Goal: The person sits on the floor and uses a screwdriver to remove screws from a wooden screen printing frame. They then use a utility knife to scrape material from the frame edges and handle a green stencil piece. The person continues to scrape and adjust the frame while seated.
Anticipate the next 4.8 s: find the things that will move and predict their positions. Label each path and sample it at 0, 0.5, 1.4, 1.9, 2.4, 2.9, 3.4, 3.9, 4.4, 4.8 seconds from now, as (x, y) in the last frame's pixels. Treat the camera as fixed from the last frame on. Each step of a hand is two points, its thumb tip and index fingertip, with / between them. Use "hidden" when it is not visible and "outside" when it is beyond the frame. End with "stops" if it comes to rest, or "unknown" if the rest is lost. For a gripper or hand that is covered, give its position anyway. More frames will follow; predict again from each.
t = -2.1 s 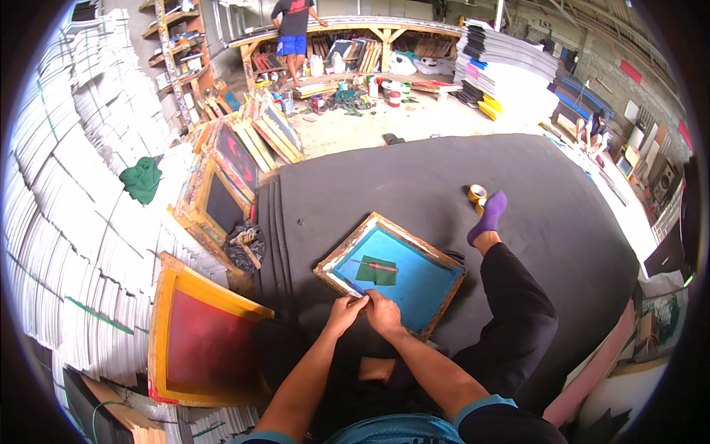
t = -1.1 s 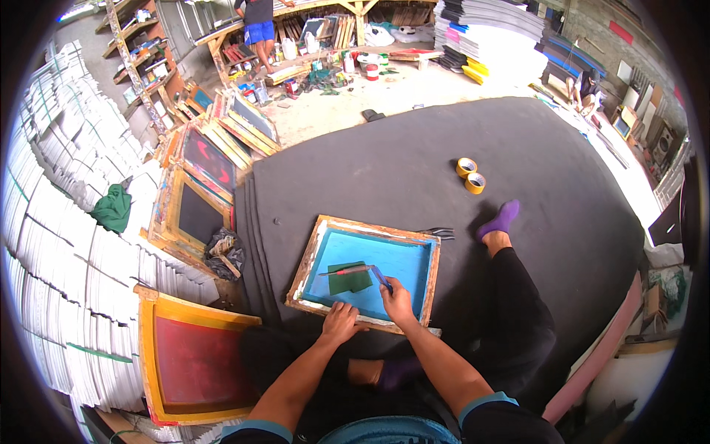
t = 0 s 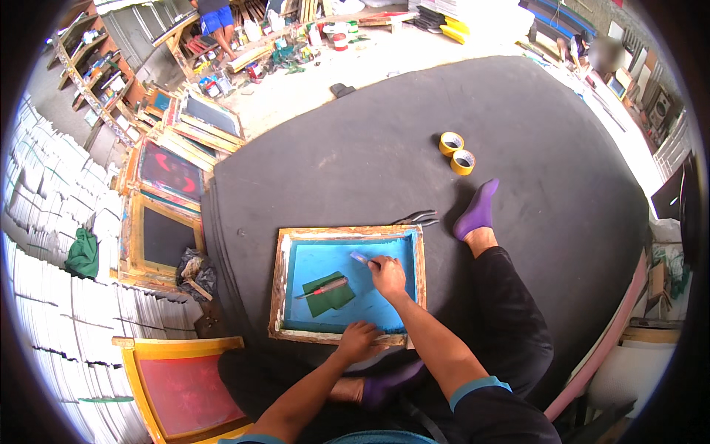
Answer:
wooden screen frame with blue mesh: (348, 285) (349, 286) (351, 277) (356, 277) (354, 275) (351, 276) (365, 282) (360, 289) stops
blue utility knife: (364, 260) (367, 275) stops
black-handled pliers: (417, 219) (408, 219) (384, 251) (388, 255) (402, 261) stops
red-handled screwdriver: (323, 289) (323, 289) (323, 289) (323, 289) (313, 289) (325, 314) (344, 326) (309, 338) (297, 347) (293, 350)
left hand: (383, 348)/(380, 334) (388, 349)/(384, 335) (318, 316)/(300, 302) (298, 320)/(285, 315) (295, 312)/(290, 307) (306, 310)/(295, 302) (313, 317)/(305, 310) (302, 320)/(301, 317) (301, 327)/(299, 327) (301, 334)/(299, 333)
right hand: (371, 264)/(375, 260) (426, 227)/(415, 210) (392, 267)/(391, 247) (398, 272)/(397, 253) (346, 285)/(340, 273) (358, 306)/(364, 297) (368, 318)/(376, 311) (336, 329)/(342, 323) (327, 346)/(320, 333) (326, 350)/(318, 338)

